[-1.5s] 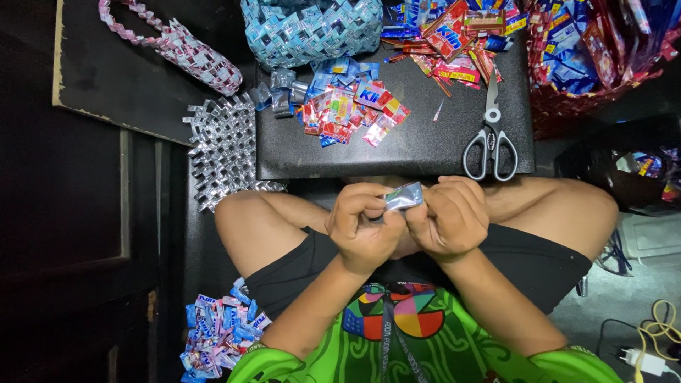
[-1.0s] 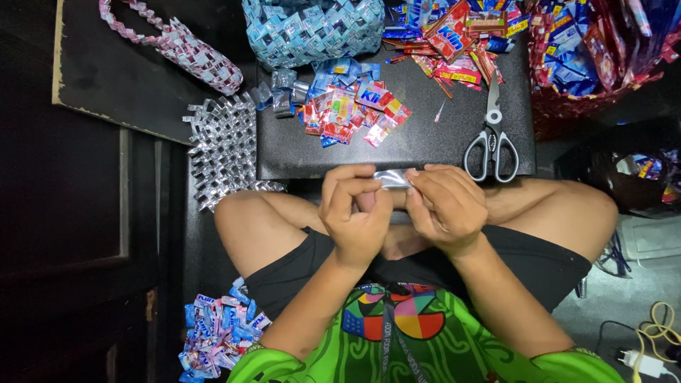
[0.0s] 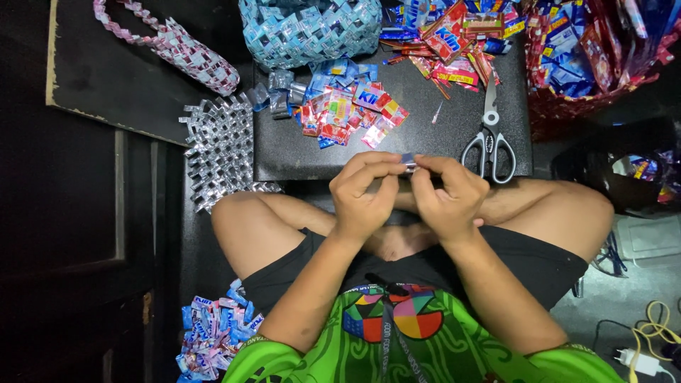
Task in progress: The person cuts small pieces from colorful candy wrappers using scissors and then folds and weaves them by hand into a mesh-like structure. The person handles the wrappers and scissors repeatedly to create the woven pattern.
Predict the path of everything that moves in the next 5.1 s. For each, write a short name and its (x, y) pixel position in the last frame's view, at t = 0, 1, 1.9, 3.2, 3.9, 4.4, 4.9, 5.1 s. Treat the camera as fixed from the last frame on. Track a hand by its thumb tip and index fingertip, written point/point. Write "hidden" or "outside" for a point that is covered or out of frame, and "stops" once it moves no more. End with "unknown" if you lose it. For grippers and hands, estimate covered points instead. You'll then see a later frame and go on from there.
small silver foil wrapper piece: (409, 163) (400, 168) (395, 165) (401, 163) (394, 172) (401, 162) stops
left hand: (393, 167)/(404, 169) (391, 171)/(391, 166) (389, 169)/(382, 152) (395, 179)/(393, 171) (391, 181)/(383, 181) (389, 166)/(390, 154) stops
right hand: (424, 161)/(417, 162) (401, 177)/(406, 171) (406, 169)/(404, 162) (418, 161)/(420, 164) (404, 168)/(413, 176) (416, 157)/(421, 148) (410, 162)/(412, 155) (411, 160)/(414, 155)

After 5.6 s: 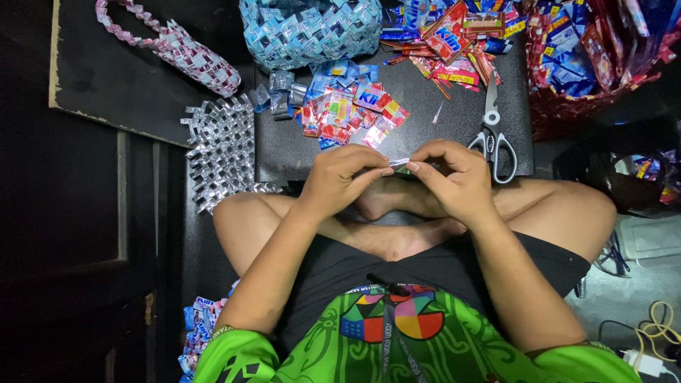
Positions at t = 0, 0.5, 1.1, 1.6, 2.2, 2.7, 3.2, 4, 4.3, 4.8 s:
small silver foil wrapper piece: (399, 164) (394, 157) (386, 158) (384, 165) (386, 169) (384, 163) (382, 167) (386, 169) (387, 164) (413, 147)
pale pink and white wrapper piece: (378, 131) (378, 131) (378, 131) (378, 131) (378, 131) (378, 131) (378, 131) (378, 131) (378, 131) (408, 129)
left hand: (389, 171)/(390, 167) (387, 165)/(376, 143) (384, 162)/(375, 151) (390, 170)/(382, 157) (387, 174)/(385, 160) (387, 169)/(379, 156) (376, 157)/(373, 153) (380, 152)/(377, 150) (381, 147)/(371, 137) (414, 131)/(417, 119)
right hand: (412, 164)/(414, 160) (399, 164)/(401, 162) (401, 167)/(406, 159) (391, 169)/(400, 160) (392, 167)/(390, 168) (390, 171)/(390, 164) (387, 173)/(391, 170) (392, 170)/(395, 164) (398, 163)/(395, 158) (420, 148)/(413, 142)

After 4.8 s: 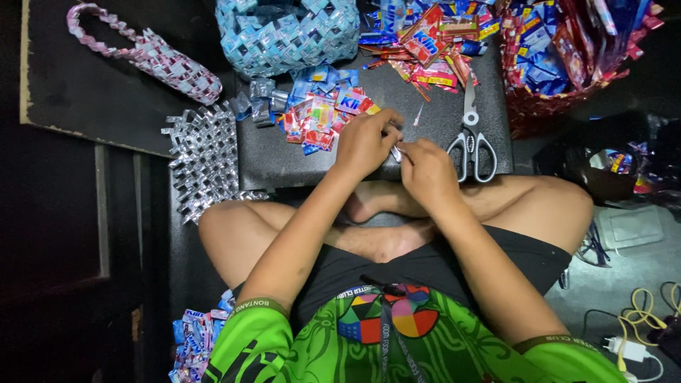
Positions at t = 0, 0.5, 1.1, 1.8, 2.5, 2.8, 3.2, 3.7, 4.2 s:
scissors with gray and black handles: (470, 130) (470, 130) (470, 130) (471, 127) (428, 107) (423, 105) (422, 113) (423, 114) (421, 104)
left hand: (396, 136)/(400, 124) (397, 145)/(399, 141) (402, 148)/(397, 135) (405, 151)/(395, 132) (405, 159)/(403, 138) (405, 162)/(403, 143) (406, 164)/(399, 141) (404, 166)/(397, 140) (405, 172)/(398, 140)
right hand: (404, 153)/(397, 148) (401, 166)/(403, 151) (406, 170)/(407, 152) (442, 144)/(489, 111) (419, 93)/(440, 89) (414, 92)/(434, 87) (409, 103)/(433, 93) (415, 106)/(434, 97) (412, 93)/(433, 85)

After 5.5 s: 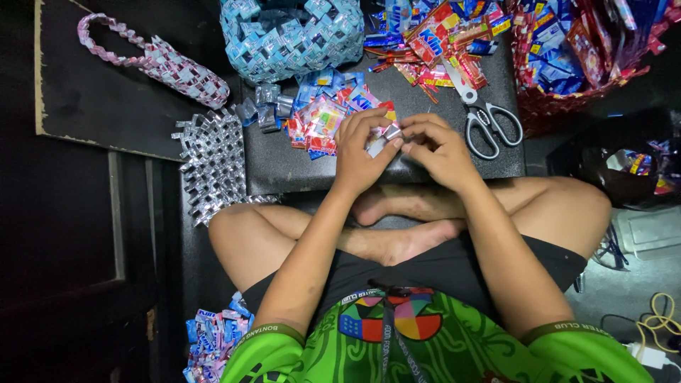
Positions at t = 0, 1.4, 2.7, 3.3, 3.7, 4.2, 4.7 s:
small silver foil wrapper piece: (390, 132) (398, 163) (397, 155) (403, 143) (397, 148) (400, 142) (402, 150)
pale pink and white wrapper piece: (376, 147) (396, 170) (381, 163) stops
left hand: (401, 141)/(390, 125) (384, 168)/(383, 159) (386, 171)/(374, 159) (395, 167)/(389, 151) (395, 144)/(394, 130) (396, 140)/(398, 128) (391, 146)/(395, 132)
right hand: (405, 148)/(403, 137) (415, 167)/(411, 165) (409, 157)/(407, 147) (415, 135)/(407, 123) (406, 138)/(401, 125) (407, 133)/(405, 121) (406, 141)/(409, 132)

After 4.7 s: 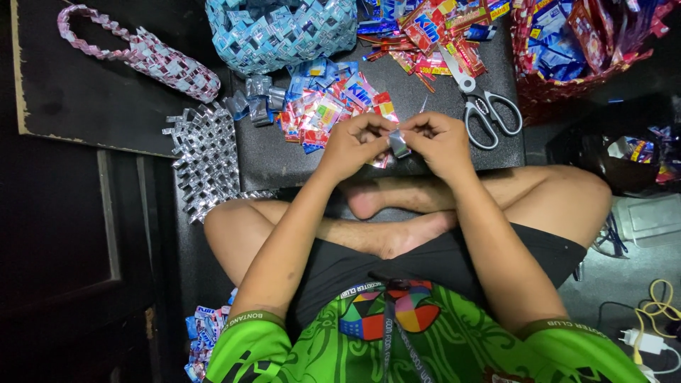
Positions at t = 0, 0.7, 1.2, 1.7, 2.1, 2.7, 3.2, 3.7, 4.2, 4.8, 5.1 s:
small silver foil wrapper piece: (398, 144) (388, 133) (383, 132) (387, 144) (394, 141) (394, 138) (399, 138) (398, 151) (387, 157) (390, 163) (392, 161)
left hand: (387, 140)/(391, 126) (378, 130)/(378, 117) (370, 136)/(375, 120) (375, 149)/(379, 135) (385, 149)/(383, 147) (388, 146)/(381, 143) (393, 154)/(386, 150) (391, 155)/(381, 155) (387, 156)/(377, 157) (384, 162)/(375, 162) (385, 161)/(380, 164)
right hand: (403, 134)/(405, 125) (404, 144)/(414, 132) (388, 140)/(396, 124) (391, 164)/(392, 148) (395, 147)/(398, 137) (399, 150)/(403, 125) (409, 136)/(403, 127) (404, 151)/(395, 149) (401, 157)/(394, 156) (398, 161)/(397, 165) (398, 157)/(402, 165)

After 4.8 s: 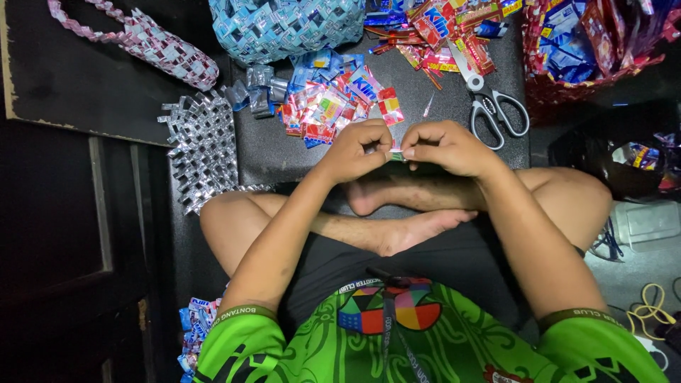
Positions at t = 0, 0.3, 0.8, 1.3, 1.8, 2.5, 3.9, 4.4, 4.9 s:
small silver foil wrapper piece: (397, 155) (400, 153) (400, 137) (402, 132) (401, 135) (397, 138) (398, 125) (401, 126) (404, 125)
left hand: (392, 154)/(382, 154) (393, 153)/(387, 156) (386, 136)/(389, 127) (392, 138)/(392, 121) (393, 137)/(390, 124) (395, 139)/(392, 131) (385, 124)/(380, 116) (386, 123)/(382, 114) (393, 132)/(397, 118)
right hand: (405, 153)/(404, 157) (406, 149)/(409, 158) (415, 136)/(411, 128) (407, 140)/(409, 122) (405, 140)/(408, 135) (404, 141)/(408, 138) (405, 131)/(411, 115) (417, 121)/(413, 112) (417, 121)/(419, 112)

